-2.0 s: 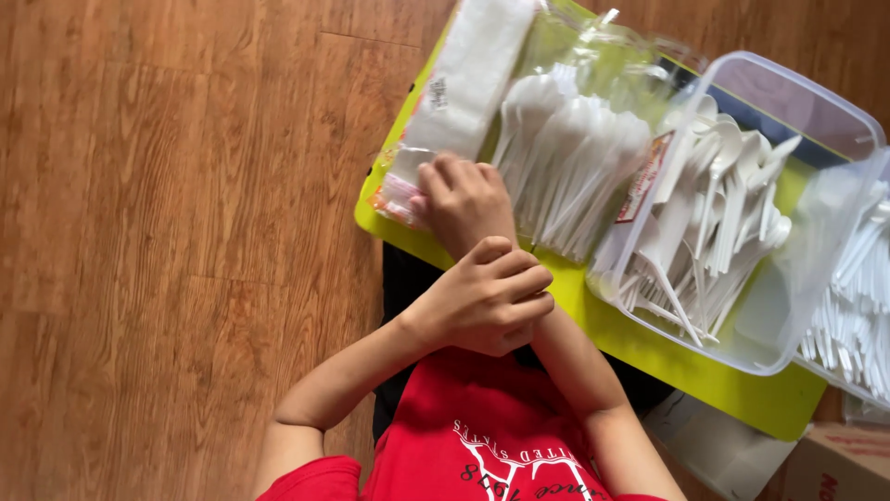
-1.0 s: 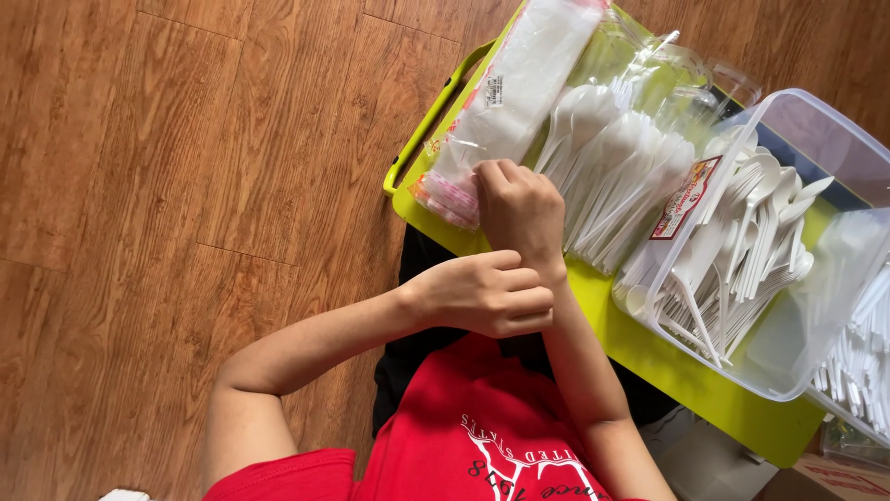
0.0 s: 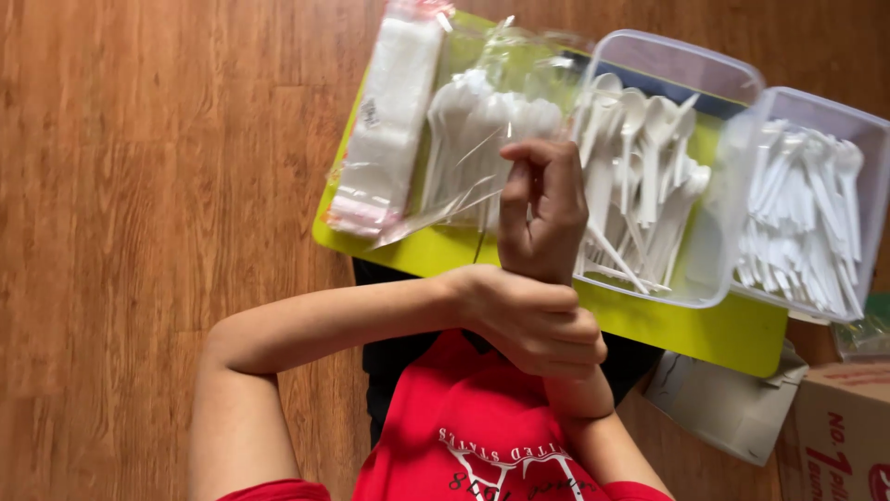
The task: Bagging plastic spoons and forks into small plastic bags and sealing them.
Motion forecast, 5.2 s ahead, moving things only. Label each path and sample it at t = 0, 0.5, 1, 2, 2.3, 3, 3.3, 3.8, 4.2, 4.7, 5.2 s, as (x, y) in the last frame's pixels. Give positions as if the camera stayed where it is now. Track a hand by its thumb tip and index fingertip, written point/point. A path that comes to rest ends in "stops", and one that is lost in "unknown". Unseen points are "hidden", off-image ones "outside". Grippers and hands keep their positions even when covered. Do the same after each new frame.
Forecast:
clear plastic bag: (448, 203) (623, 202) (754, 237) (738, 169) (731, 150) (724, 135) (741, 149) (748, 165) (748, 184) (756, 160) (783, 150)
white plastic fork: hidden hidden hidden hidden (815, 210) outside outside outside outside (835, 142) (831, 143)
left hand: (587, 366)/(568, 349) (782, 447)/(739, 403) (874, 233)/(864, 187) (796, 159)/(797, 147) (797, 134)/(786, 128) (782, 120)/(746, 109) (790, 150)/(762, 137) (797, 150)/(775, 150) (791, 190)/(820, 158) (782, 162)/(806, 108) (794, 107)/(817, 86)
right hand: (521, 162)/(508, 157) (684, 194)/(740, 162) (744, 265)/(759, 207) (807, 192)/(844, 168) (807, 205)/(836, 184) outside outside (872, 141)/outside outside outside outside

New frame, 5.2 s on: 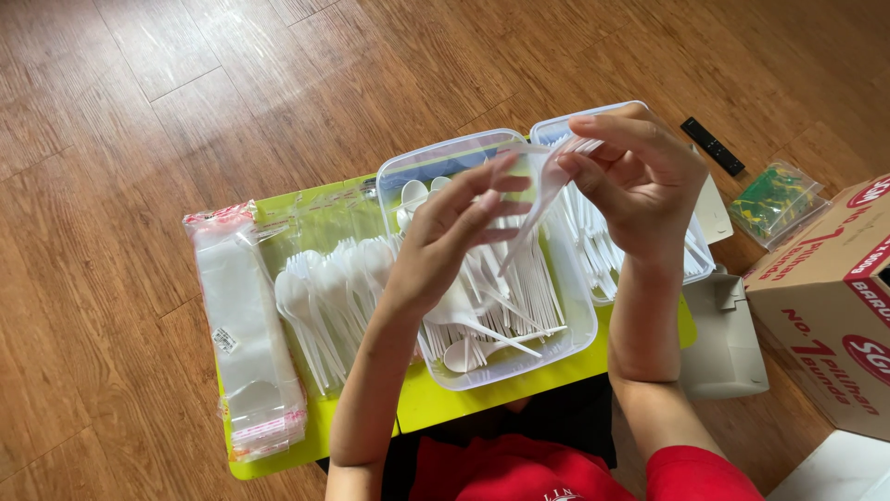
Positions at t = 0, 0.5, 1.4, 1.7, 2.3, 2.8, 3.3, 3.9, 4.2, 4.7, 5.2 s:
clear plastic bag: (515, 223) (526, 220) (515, 219) (495, 212) (453, 196) (478, 199) (419, 215) (488, 237) (516, 259) (512, 256) (492, 247)
white plastic fork: (542, 202) (555, 200) (532, 212) (507, 216) (463, 203) (489, 211) (426, 218) (492, 240) (521, 267) (507, 261) (495, 253)
white plastic spoon: hidden hidden hidden hidden hidden (511, 213) (539, 145) (503, 167) (493, 196) (631, 157) (665, 152)
left hand: (492, 198)/(511, 158) (508, 206)/(508, 189) (522, 222)/(525, 185) (505, 213)/(499, 171) (459, 202)/(444, 153) (489, 207)/(474, 157) (394, 209)/(388, 176) (501, 237)/(501, 202) (540, 273)/(544, 241) (515, 261)/(522, 231) (502, 248)/(505, 204)
right hand: (563, 162)/(581, 126) (577, 155)/(599, 114) (542, 180)/(548, 141) (542, 181)/(532, 141) (536, 229)/(510, 237) (497, 203)/(509, 209) (563, 195)/(549, 176) (530, 183)/(519, 170) (508, 206)/(482, 157) (676, 118)/(672, 138) (744, 133)/(753, 120)

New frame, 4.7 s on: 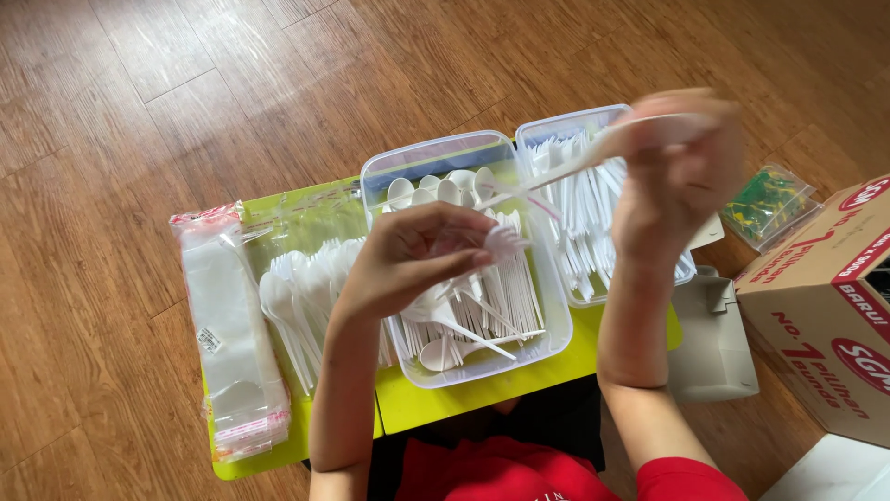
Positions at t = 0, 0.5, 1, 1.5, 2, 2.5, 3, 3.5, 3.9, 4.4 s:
clear plastic bag: (480, 257) (463, 248) (474, 249) (473, 238) (466, 230) (452, 237) (449, 242) (450, 240) (464, 231) (525, 179)
white plastic fork: (476, 262) (465, 254) (478, 251) (480, 243) (474, 234) (448, 254) (444, 264) (443, 265) (453, 253) (483, 205)
white plastic spoon: (591, 160) (623, 155) (603, 160) (478, 224) (463, 217) (443, 244) (437, 258) (436, 259) (449, 247) (483, 199)
left hand: (483, 261)/(490, 232) (472, 249)/(475, 206) (486, 254)/(489, 209) (487, 245)/(482, 214) (484, 230)/(451, 236) (476, 223)/(469, 193) (467, 216)/(468, 181) (470, 223)/(468, 184) (481, 234)/(479, 183) (425, 255)/(421, 223)
right hand: (633, 122)/(629, 141) (696, 137)/(704, 123) (666, 144)/(666, 111) (556, 146)/(546, 137) (520, 168)/(524, 159) (491, 203)/(471, 177) (476, 221)/(463, 196) (481, 222)/(475, 205) (475, 260)/(476, 230) (579, 155)/(589, 150)

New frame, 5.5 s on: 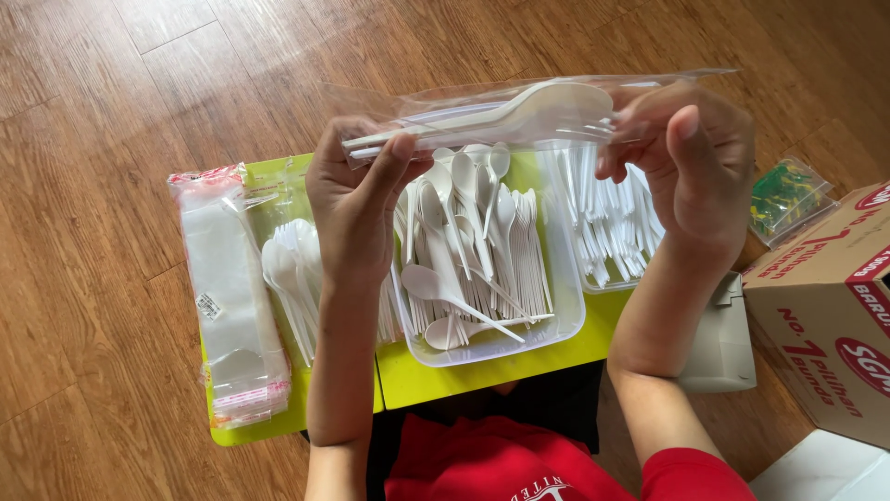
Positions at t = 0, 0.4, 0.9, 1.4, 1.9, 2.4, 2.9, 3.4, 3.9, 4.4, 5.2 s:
clear plastic bag: (515, 114) (507, 104) (476, 122) (485, 124) (528, 96) (617, 76) (491, 142) (463, 153) (463, 165) (456, 162) (391, 218)
white plastic fork: (487, 135) (479, 118) (448, 139) (442, 139) (510, 120) (596, 108) (501, 169) (473, 180) (471, 192) (470, 191) (403, 243)
white plastic spoon: (484, 118) (479, 106) (441, 125) (443, 119) (493, 99) (582, 94) (498, 158) (468, 172) (464, 187) (465, 182) (422, 236)
left hand: (407, 141)/(384, 143) (398, 137)/(385, 136) (345, 124)/(351, 137) (347, 131)/(332, 145) (396, 134)/(398, 123) (499, 166)/(495, 140) (482, 199)/(482, 136) (483, 182)/(471, 176) (495, 193)/(478, 170) (471, 191)/(473, 164) (360, 212)/(392, 188)
right hand: (685, 118)/(629, 133) (655, 113)/(594, 88) (607, 168)/(559, 152) (615, 178)/(581, 155) (663, 97)/(736, 16) (576, 103)/(615, 37) (501, 210)/(515, 123) (488, 181)/(503, 118) (487, 198)/(498, 126) (491, 200)/(495, 167) (483, 223)/(458, 239)

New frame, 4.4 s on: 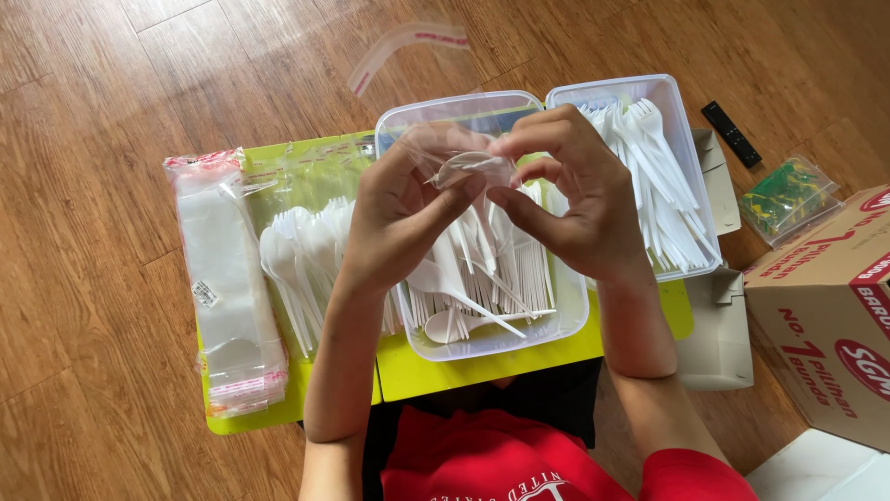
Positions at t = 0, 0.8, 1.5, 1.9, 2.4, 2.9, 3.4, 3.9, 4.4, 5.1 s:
clear plastic bag: (459, 150) (398, 205) (364, 215) (247, 248) (320, 236) stops
white plastic fork: (473, 181) (403, 233) (335, 241) (224, 261) hidden hidden hidden hidden hidden hidden
white plastic spoon: (467, 171) (422, 226) (376, 228) (255, 248) (320, 256) hidden hidden hidden hidden hidden
clear plastic bag: hidden hidden hidden hidden hidden hidden hidden hidden (204, 280) (183, 322)
left hand: (474, 181)/(477, 153) (359, 199)/(392, 175) (270, 267)/(300, 163) (214, 186)/(194, 167) (305, 168)/(212, 131) (387, 277)/(339, 229) (348, 287)/(283, 254) (268, 360)/(236, 337) (237, 364)/(228, 350) (153, 467)/(174, 449)
right hand: (494, 190)/(499, 157) (486, 214)/(459, 230) (412, 319)/(380, 287) (449, 348)/(386, 292) (493, 324)/(428, 270) (502, 327)/(436, 272) (460, 351)/(399, 305) (306, 435)/(259, 399) (277, 392)/(243, 356) (278, 390)/(284, 375)

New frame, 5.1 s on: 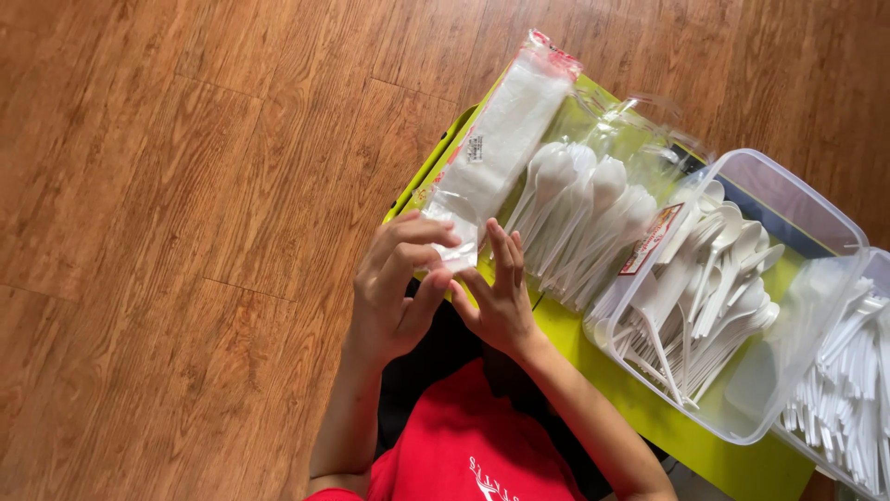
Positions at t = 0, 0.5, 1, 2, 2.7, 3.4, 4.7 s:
clear plastic bag: (484, 181) (542, 411) (704, 402) (707, 362) (704, 360) (689, 350) (687, 340)
white plastic fork: hidden hidden hidden hidden hidden (858, 375) outside
left hand: (453, 277)/(446, 272) (563, 277)/(574, 249) (742, 415)/(812, 396) (774, 331)/(785, 315) (763, 336)/(773, 318) (756, 329)/(779, 327) (795, 302)/(781, 293)
right hand: (451, 280)/(461, 273) (550, 355)/(537, 336) (702, 407)/(730, 373) outside (864, 333)/(883, 329) (878, 335)/(883, 333) outside

